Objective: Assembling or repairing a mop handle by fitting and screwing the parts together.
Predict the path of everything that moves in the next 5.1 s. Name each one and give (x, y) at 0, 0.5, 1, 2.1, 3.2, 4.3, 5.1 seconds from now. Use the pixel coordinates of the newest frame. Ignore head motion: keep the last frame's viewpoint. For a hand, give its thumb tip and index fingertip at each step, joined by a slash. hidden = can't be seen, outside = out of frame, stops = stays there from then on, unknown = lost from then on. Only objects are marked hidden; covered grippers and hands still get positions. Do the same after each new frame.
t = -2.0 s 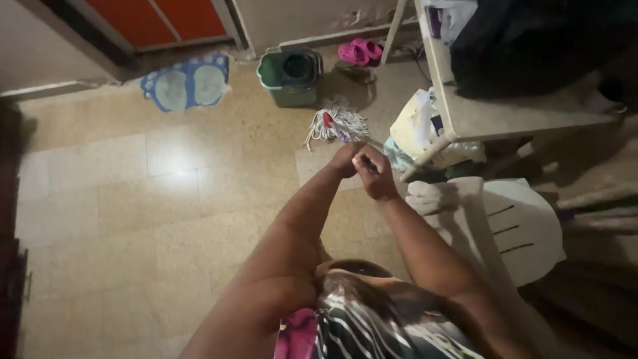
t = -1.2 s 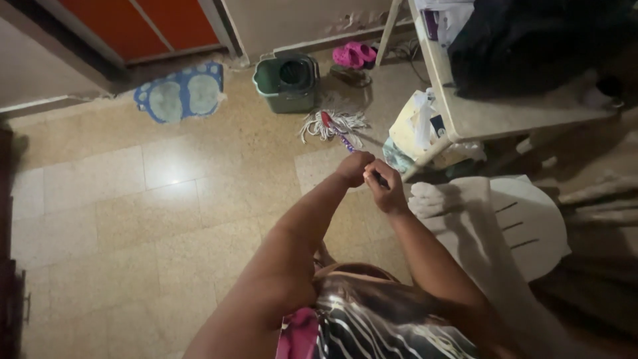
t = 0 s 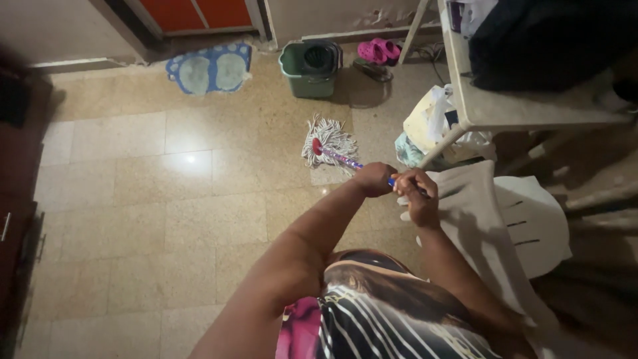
string mop with purple handle: (339, 158) (320, 116) (299, 85) (259, 68) (246, 61) (280, 29) (268, 53)
green mop bucket with black wringer: (311, 68) (311, 68) (311, 68) (311, 68) (311, 68) outside outside
left hand: (396, 189)/(396, 183) (374, 145)/(371, 143) (352, 113)/(348, 110) (316, 84)/(310, 85) (280, 62)/(279, 60) (315, 55)/(314, 50) (315, 70)/(312, 70)
right hand: (404, 179)/(403, 187) (375, 126)/(375, 134) (348, 86)/(347, 94) (307, 50)/(310, 60) (281, 37)/(285, 46) (296, 42)/(300, 41) (300, 30)/(303, 39)

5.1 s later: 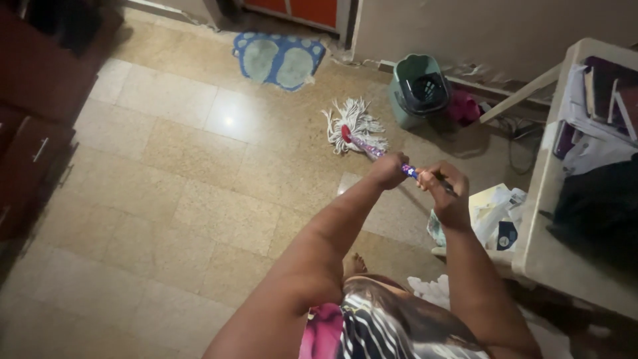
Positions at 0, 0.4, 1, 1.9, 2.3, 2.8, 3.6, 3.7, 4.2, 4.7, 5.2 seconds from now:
string mop with purple handle: (367, 149) (351, 161) (344, 170) (343, 125) (350, 110) (362, 95) (360, 109) (351, 112) (299, 137) (289, 139) (319, 126)
left hand: (409, 172)/(405, 169) (401, 180)/(393, 177) (384, 181)/(375, 182) (364, 151)/(364, 152) (365, 130)/(368, 136) (383, 121)/(382, 116) (399, 125)/(392, 125) (393, 129)/(387, 128) (347, 145)/(338, 147) (326, 144)/(320, 147) (357, 127)/(354, 127)
right hand: (427, 173)/(425, 181) (422, 179)/(418, 185) (388, 186)/(388, 195) (357, 159)/(360, 159) (361, 147)/(366, 149) (392, 109)/(392, 114) (421, 113)/(422, 123) (418, 116)/(418, 126) (358, 145)/(359, 151) (328, 159)/(330, 160) (373, 132)/(373, 138)

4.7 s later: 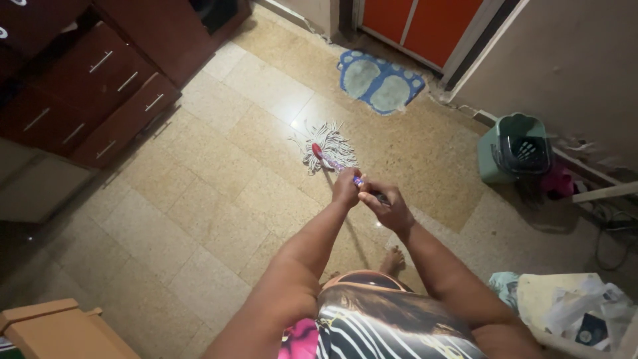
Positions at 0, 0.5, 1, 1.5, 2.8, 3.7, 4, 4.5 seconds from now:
string mop with purple handle: (331, 163) (363, 159) (434, 138) (442, 130) (343, 140) (336, 112) (337, 109) (338, 122)
left hand: (366, 176)/(359, 177) (403, 169)/(399, 168) (440, 166)/(437, 174) (449, 178)/(446, 170) (378, 175)/(372, 168) (371, 143)/(364, 137) (371, 138)/(365, 134) (379, 146)/(372, 144)
right hand: (361, 195)/(363, 197) (416, 183)/(414, 188) (440, 195)/(447, 198) (452, 194)/(455, 195) (372, 186)/(376, 189) (370, 150)/(372, 151) (366, 143)/(369, 146) (377, 151)/(377, 152)

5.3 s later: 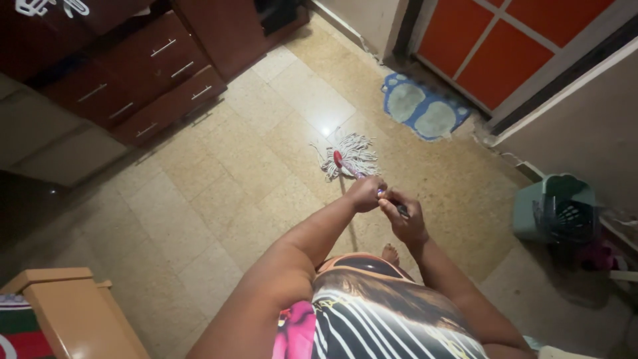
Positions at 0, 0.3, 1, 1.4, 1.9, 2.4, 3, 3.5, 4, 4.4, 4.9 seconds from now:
string mop with purple handle: (352, 170) (343, 166) (334, 136) (327, 120) (320, 129) (303, 152) (274, 162) (269, 140) (269, 116) (264, 109) (233, 120)
left hand: (385, 199)/(383, 193) (381, 200)/(376, 197) (375, 166)/(367, 165) (360, 145)/(356, 144) (351, 160)/(348, 157) (341, 177)/(337, 174) (310, 194)/(306, 191) (307, 171)/(303, 169) (306, 145)/(304, 144) (300, 135)/(299, 134) (275, 151)/(272, 148)
right hand: (382, 202)/(382, 203) (376, 207)/(378, 210) (373, 168)/(372, 172) (355, 144)/(359, 148) (345, 162)/(347, 163) (332, 175)/(332, 177) (288, 206)/(290, 201) (288, 177)/(292, 177) (292, 145)/(296, 147) (287, 131)/(291, 134) (252, 151)/(256, 153)

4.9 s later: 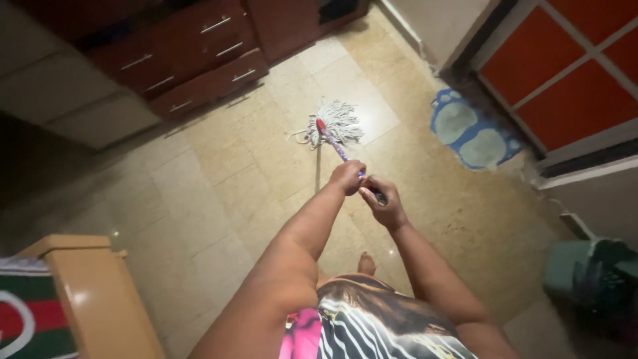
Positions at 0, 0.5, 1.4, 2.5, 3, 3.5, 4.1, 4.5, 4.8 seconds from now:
string mop with purple handle: (335, 144) (272, 170) (267, 155) (267, 135) (232, 159) (209, 179) (211, 166) (219, 137) (220, 120)
left hand: (366, 178)/(362, 174) (305, 198)/(305, 194) (303, 192)/(302, 190) (307, 172)/(302, 170) (275, 190)/(272, 187) (256, 216)/(252, 211) (256, 203)/(250, 198) (260, 172)/(255, 170) (262, 152)/(259, 152)
right hand: (360, 190)/(364, 192) (276, 215)/(280, 214) (278, 208)/(282, 209) (287, 183)/(292, 185) (242, 199)/(248, 202) (207, 234)/(210, 231) (210, 214)/(213, 213) (225, 178)/(230, 179) (231, 152)/(236, 155)

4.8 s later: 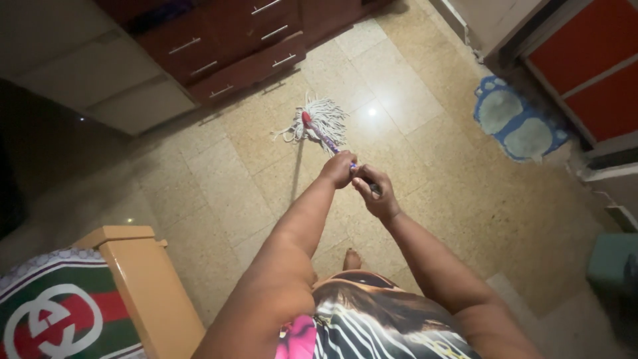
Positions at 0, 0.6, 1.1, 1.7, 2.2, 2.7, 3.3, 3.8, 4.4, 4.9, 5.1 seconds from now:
string mop with purple handle: (323, 137) (310, 129) (283, 165) (272, 209) (283, 208) (292, 175) (306, 166) (314, 185) (324, 221) (314, 211) (294, 195)
left hand: (357, 167)/(354, 166) (348, 165)/(342, 162) (329, 194)/(321, 193) (319, 228)/(313, 224) (333, 237)/(323, 236) (344, 208)/(333, 207) (355, 187)/(344, 187) (362, 199)/(353, 200) (377, 223)/(364, 226) (368, 218)/(357, 217) (348, 209)/(338, 208)
right hand: (353, 179)/(357, 182) (343, 175)/(346, 180) (309, 212)/(314, 218) (296, 250)/(297, 251) (319, 271)/(322, 275) (346, 228)/(347, 234) (363, 198)/(363, 206) (374, 211)/(375, 219) (379, 241)/(381, 247) (378, 238)/(379, 245) (352, 226)/(354, 233)

